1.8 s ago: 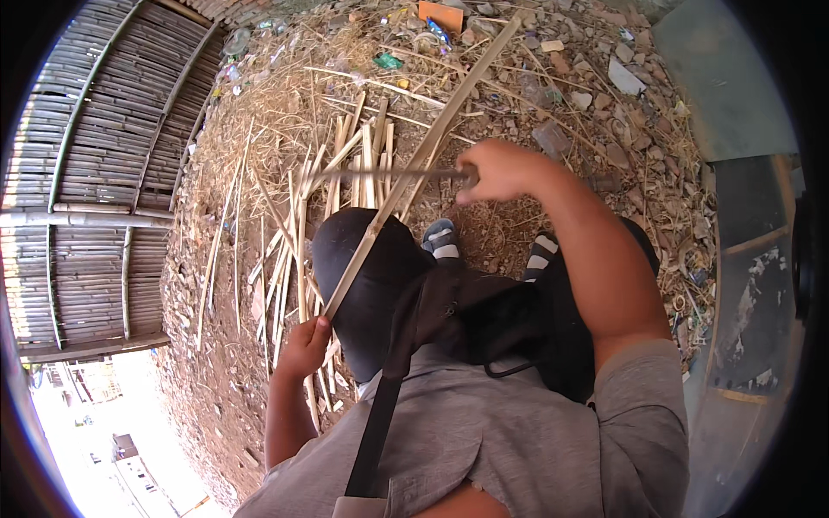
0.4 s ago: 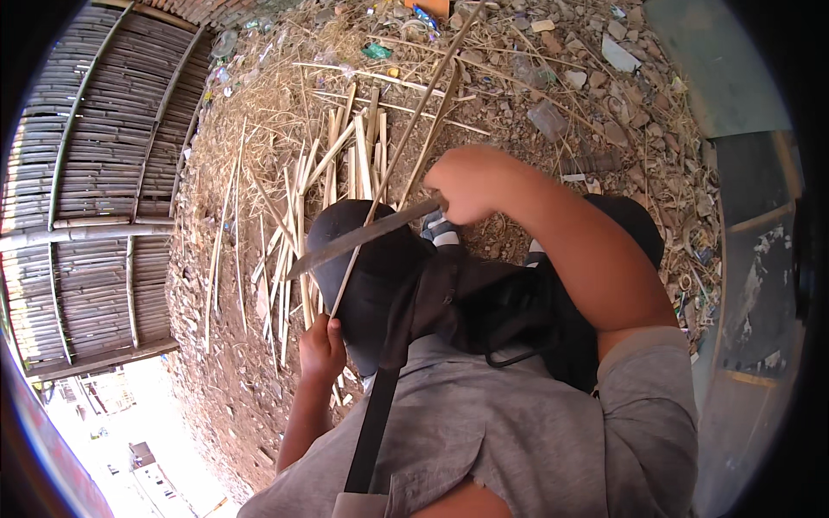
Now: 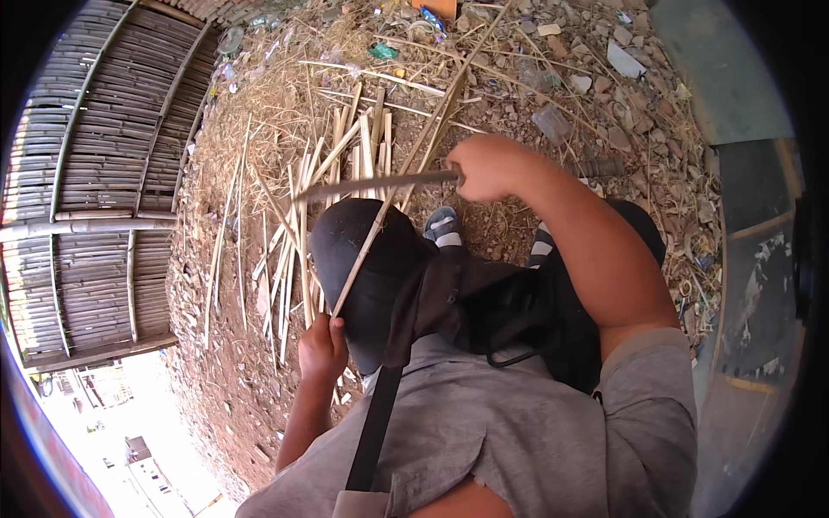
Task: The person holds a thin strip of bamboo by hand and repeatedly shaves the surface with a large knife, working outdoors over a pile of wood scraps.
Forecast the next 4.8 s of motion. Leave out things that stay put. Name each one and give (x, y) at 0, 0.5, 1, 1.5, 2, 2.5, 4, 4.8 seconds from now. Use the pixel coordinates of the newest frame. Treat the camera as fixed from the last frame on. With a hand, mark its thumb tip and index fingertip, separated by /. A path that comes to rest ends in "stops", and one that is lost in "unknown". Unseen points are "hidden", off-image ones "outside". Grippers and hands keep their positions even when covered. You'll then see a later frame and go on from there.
long thin bamboo strip: (407, 164) (412, 153) (414, 152) (417, 152) (419, 157) (427, 172) (419, 157) (382, 142)
large machete-style knife: (402, 181) (418, 140) (417, 133) (403, 166) (407, 176) (417, 172) (398, 185) (493, 69)
right hand: (470, 192)/(464, 185) (475, 177)/(470, 159) (478, 166)/(475, 142) (474, 177)/(470, 153) (481, 177)/(474, 148) (488, 167)/(484, 146) (467, 180)/(465, 164) (494, 95)/(513, 86)

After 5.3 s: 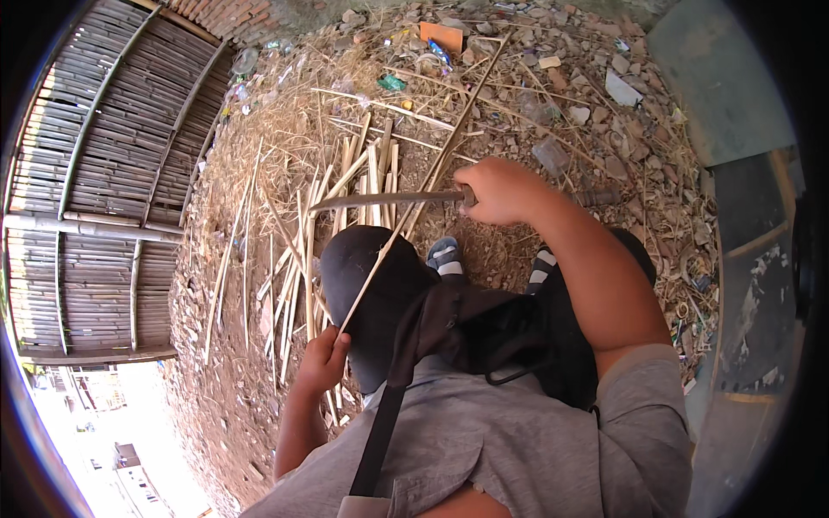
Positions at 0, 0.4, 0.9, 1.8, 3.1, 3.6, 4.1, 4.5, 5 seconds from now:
large machete-style knife: (414, 197) (406, 202) (454, 177) (416, 200) (413, 211) (438, 202) (447, 188) (407, 232) (405, 233)
right hand: (469, 212)/(469, 191) (463, 213)/(461, 195) (474, 207)/(472, 190) (470, 228)/(469, 213) (468, 223)/(464, 196) (476, 223)/(475, 195) (480, 211)/(478, 186) (473, 230)/(464, 203) (467, 230)/(467, 207)

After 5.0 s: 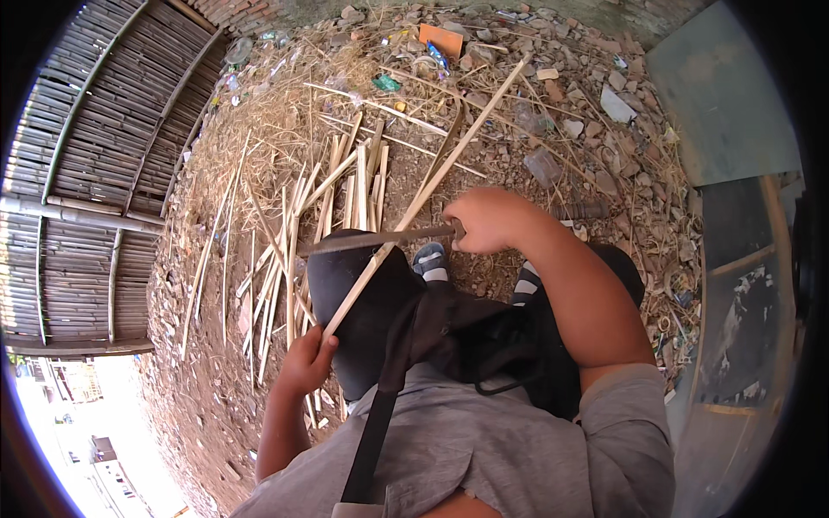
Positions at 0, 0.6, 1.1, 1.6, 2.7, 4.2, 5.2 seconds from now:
large machete-style knife: (399, 237) (408, 230) (398, 243) (426, 193) (457, 176) (504, 114) (424, 197)
right hand: (463, 239)/(464, 215) (470, 235)/(465, 210) (465, 247)/(458, 226) (482, 214)/(477, 193) (479, 208)/(482, 182) (505, 177)/(512, 168) (471, 219)/(476, 192)

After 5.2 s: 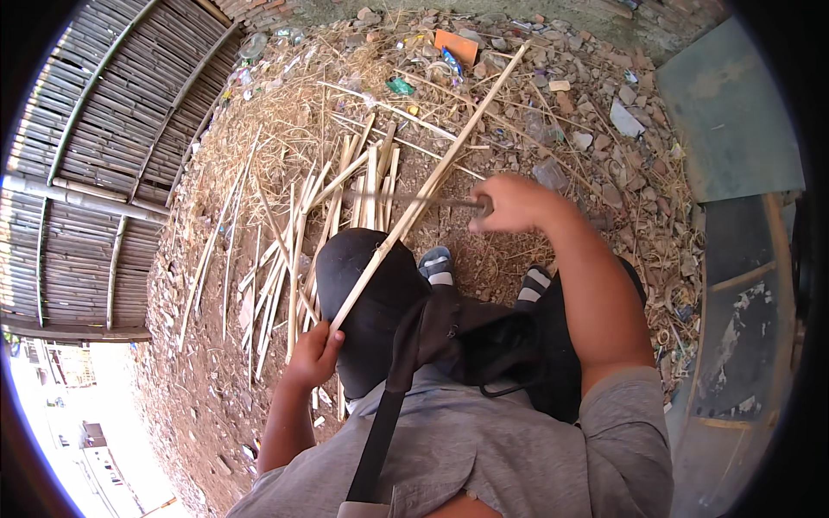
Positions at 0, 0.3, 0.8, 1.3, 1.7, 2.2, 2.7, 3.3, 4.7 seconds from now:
long thin bamboo strip: (427, 189) (428, 200) (428, 207) (426, 207) (423, 208) (422, 210) (428, 206) (426, 203) (442, 212)
large machete-style knife: (434, 201) (471, 170) (492, 145) (494, 127) (403, 237) (413, 215) (473, 188) (474, 183) (545, 100)
left hand: (342, 332)/(330, 344) (343, 331)/(330, 343) (343, 331)/(329, 341) (345, 332)/(329, 341) (344, 336)/(329, 344) (347, 336)/(327, 343) (347, 334)/(328, 341) (350, 335)/(328, 341) (324, 358)/(307, 346)
right hand: (479, 224)/(484, 197) (494, 198)/(506, 175) (507, 184)/(518, 167) (508, 186)/(519, 173) (465, 249)/(461, 222) (465, 243)/(464, 219) (481, 214)/(488, 189) (484, 212)/(491, 194) (517, 131)/(516, 134)

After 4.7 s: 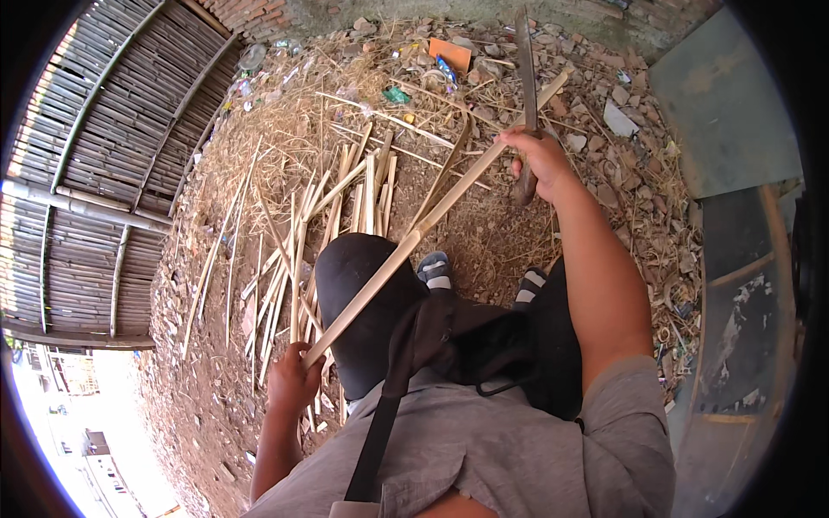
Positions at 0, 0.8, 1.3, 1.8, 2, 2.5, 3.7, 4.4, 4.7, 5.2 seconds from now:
long thin bamboo strip: (434, 216) (425, 192) (413, 182) (410, 183) (416, 186) (417, 190) (413, 183) (421, 184) stops
large machete-style knife: (530, 104) (428, 191) (412, 207) (396, 202) (387, 243) (398, 231) (437, 168) (461, 155) (400, 214) (392, 238)
left hand: (324, 362)/(307, 350) (344, 344)/(329, 357) (343, 340)/(333, 355) (336, 338)/(333, 355) stops
right hand: (504, 135)/(503, 139) (463, 221)/(488, 199) (470, 223)/(464, 206) (460, 215)/(456, 200) (451, 227)/(445, 213) (459, 219)/(456, 207) (468, 200)/(466, 190) (491, 189)/(488, 169) (467, 214)/(457, 193) (465, 224)/(452, 205)

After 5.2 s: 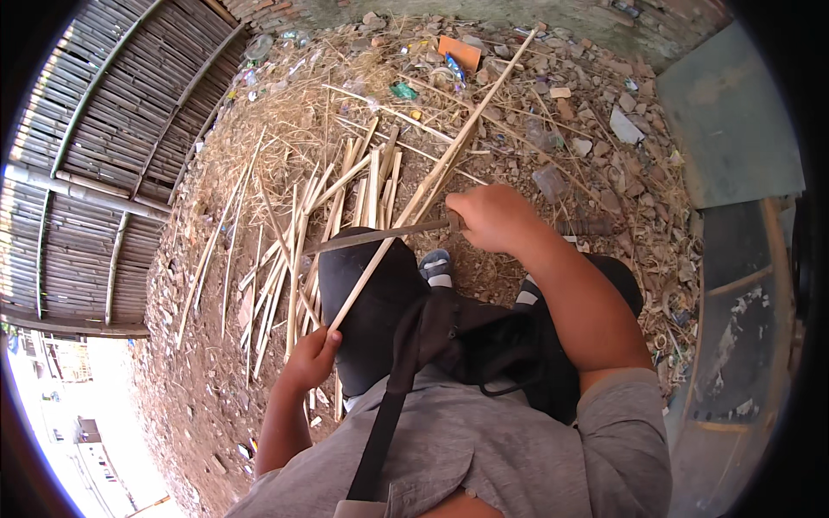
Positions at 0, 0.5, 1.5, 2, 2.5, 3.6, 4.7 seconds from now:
large machete-style knife: (399, 232) (406, 210) (459, 144) (472, 148) (490, 128) (465, 137) (435, 158)
right hand: (473, 221)/(461, 201) (475, 213)/(469, 193) (503, 179)/(502, 164) (503, 181)/(499, 156) (513, 172)/(514, 156) (488, 180)/(495, 169) (483, 189)/(486, 172)

